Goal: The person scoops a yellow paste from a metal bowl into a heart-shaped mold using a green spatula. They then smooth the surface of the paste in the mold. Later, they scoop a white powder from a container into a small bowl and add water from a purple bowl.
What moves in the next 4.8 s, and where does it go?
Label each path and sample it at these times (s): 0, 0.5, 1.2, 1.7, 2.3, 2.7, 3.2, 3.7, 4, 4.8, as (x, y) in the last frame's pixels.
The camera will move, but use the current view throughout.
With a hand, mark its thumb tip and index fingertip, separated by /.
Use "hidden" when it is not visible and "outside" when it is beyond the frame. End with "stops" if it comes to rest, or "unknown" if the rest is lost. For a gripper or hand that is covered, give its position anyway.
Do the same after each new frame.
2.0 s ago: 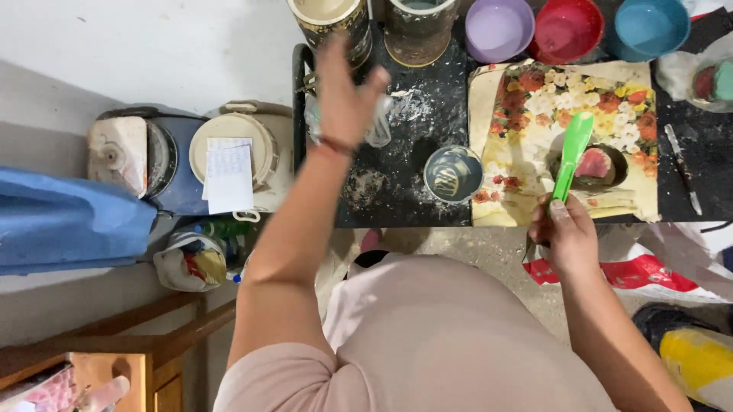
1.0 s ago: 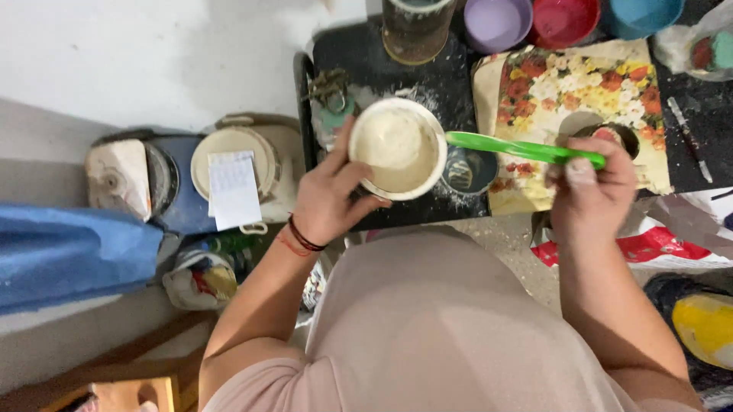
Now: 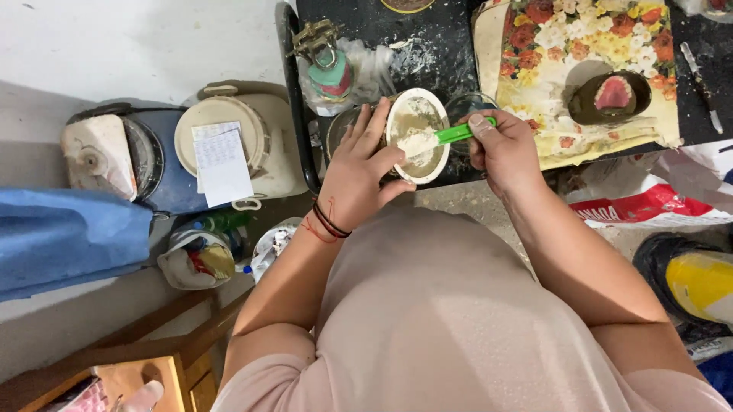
green spatula: (444, 136) (521, 117) (429, 129) (444, 132) (528, 108) (517, 121) (431, 144) (444, 138) (475, 116) (501, 134)
right hand: (476, 118)/(465, 120) (563, 101)/(553, 108) (437, 133)/(437, 119) (469, 115)/(464, 116) (569, 92)/(559, 95) (539, 143)/(533, 127) (443, 132)/(438, 127) (462, 121)/(460, 120) (514, 100)/(507, 101) (519, 140)/(517, 129)

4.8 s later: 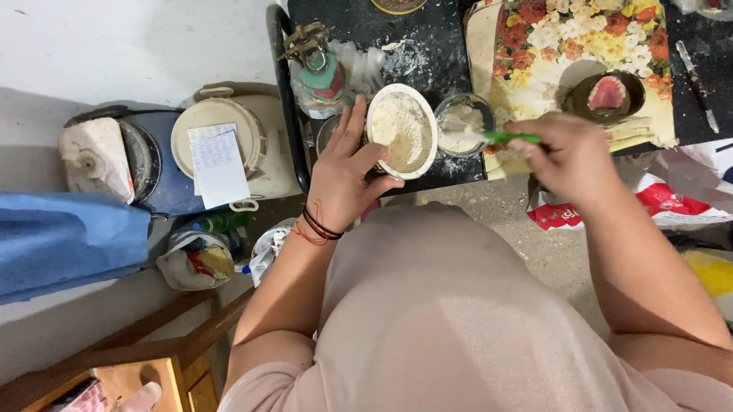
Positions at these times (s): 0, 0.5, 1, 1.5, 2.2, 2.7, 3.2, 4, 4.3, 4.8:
green spatula: (493, 137) (460, 117) (432, 142) (483, 119) (496, 131) (499, 132) (464, 143) stops
cream-rimmed powder jar: (389, 133) (391, 139) (393, 143) (394, 136) (373, 133) (313, 122) outside outside stops
purple bowl: hidden hidden hidden hidden outside outside outside outside (529, 22) (511, 102)
small dark mixing bowl: (464, 125) (464, 125) (464, 125) (464, 125) (464, 125) (464, 125) (464, 125) (464, 125) (464, 125) (441, 117)
left hand: (403, 181)/(381, 157) (412, 187)/(390, 167) (412, 191)/(397, 166) (417, 184)/(398, 158) (378, 182)/(359, 162) (316, 171)/(286, 157) outside (327, 37)/outside (398, 128)/(386, 100) (409, 118)/(412, 102)
right hand: (511, 143)/(509, 132) (493, 121)/(484, 108) (454, 125)/(446, 124) (534, 100)/(524, 99) (501, 137)/(499, 126) (494, 121)/(487, 125) (500, 68)/(494, 75) outside (522, 81)/(547, 63) (510, 150)/(531, 134)

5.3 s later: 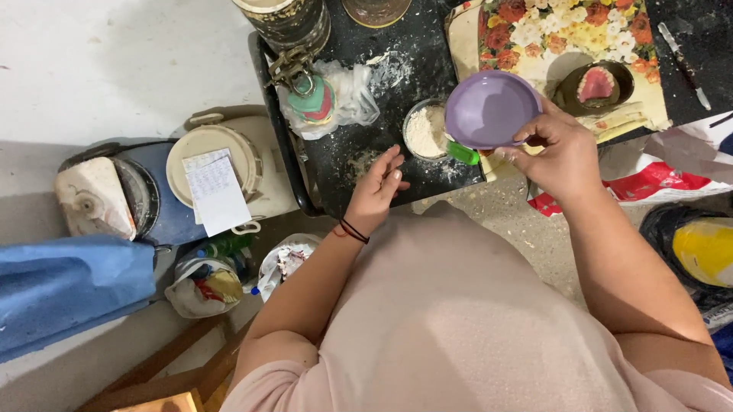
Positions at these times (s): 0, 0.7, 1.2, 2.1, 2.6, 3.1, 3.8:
green spatula: (457, 150) (457, 150) (457, 150) (457, 150) (457, 150) (457, 150) (475, 140)
purple bowl: (493, 111) (491, 109) (491, 106) (494, 15) outside outside hidden
left hand: (397, 171)/(396, 149) (405, 186)/(400, 159) (403, 187)/(399, 162) (390, 195)/(384, 170) (357, 214)/(351, 194) (412, 177)/(386, 131) (441, 175)/(416, 107)
right hand: (499, 152)/(514, 135) (504, 149)/(519, 136) (502, 147)/(519, 134) (494, 54)/(515, 53) outside (458, 160)/(452, 125) (465, 154)/(457, 138)

